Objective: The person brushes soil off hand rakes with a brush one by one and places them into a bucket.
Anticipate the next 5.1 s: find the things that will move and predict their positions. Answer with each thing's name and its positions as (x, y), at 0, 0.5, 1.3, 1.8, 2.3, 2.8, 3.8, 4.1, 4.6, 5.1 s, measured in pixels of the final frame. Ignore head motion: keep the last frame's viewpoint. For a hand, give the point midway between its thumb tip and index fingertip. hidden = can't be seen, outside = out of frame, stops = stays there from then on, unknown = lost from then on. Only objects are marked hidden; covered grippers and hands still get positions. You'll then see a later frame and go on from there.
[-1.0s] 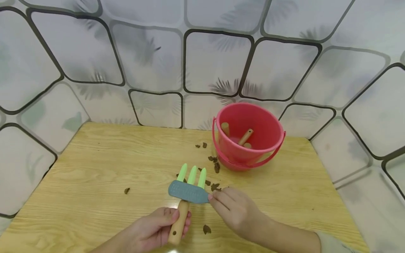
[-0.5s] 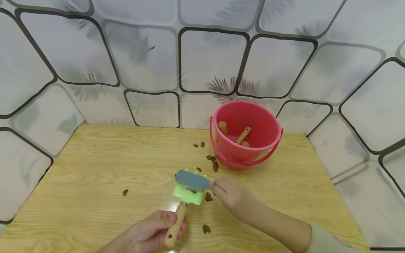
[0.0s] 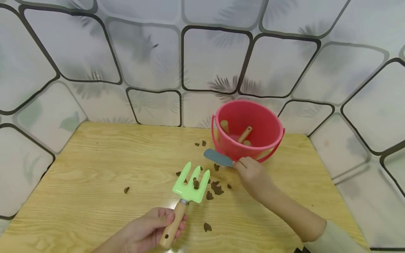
green hand rake with wooden handle: (184, 202) (185, 198) (184, 202) (190, 203) (190, 197) (188, 195) (186, 200) (187, 198) (186, 195) (187, 199)
blue-grey brush: (225, 161) (217, 179) (198, 194) (213, 165) (223, 157) (206, 186) (220, 162) (218, 167) (210, 188) (226, 165)
left hand: (180, 216) (183, 211) (185, 214) (188, 217) (189, 210) (187, 209) (184, 213) (184, 210) (184, 207) (186, 213)
right hand: (233, 165) (229, 182) (211, 196) (221, 170) (232, 161) (219, 190) (227, 166) (227, 170) (224, 192) (234, 169)

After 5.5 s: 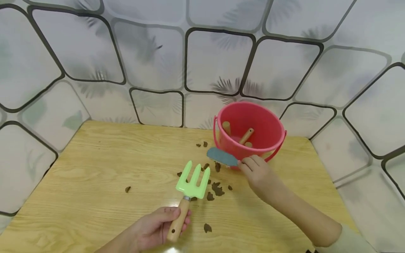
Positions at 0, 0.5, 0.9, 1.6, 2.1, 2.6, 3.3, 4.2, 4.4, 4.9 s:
green hand rake with wooden handle: (187, 198) (190, 199) (197, 199) (190, 201) (186, 190) (183, 179) (200, 148) (226, 114) (230, 123) (238, 133)
blue-grey brush: (229, 160) (213, 193) (209, 190) (230, 160) (240, 166) (250, 172) (260, 176) (270, 186) (272, 187) (273, 187)
left hand: (185, 211) (190, 211) (196, 212) (188, 216) (181, 204) (173, 190) (188, 142) (213, 112) (220, 116) (235, 124)
right hand: (238, 166) (228, 198) (223, 195) (237, 164) (248, 171) (259, 177) (269, 182) (280, 192) stops

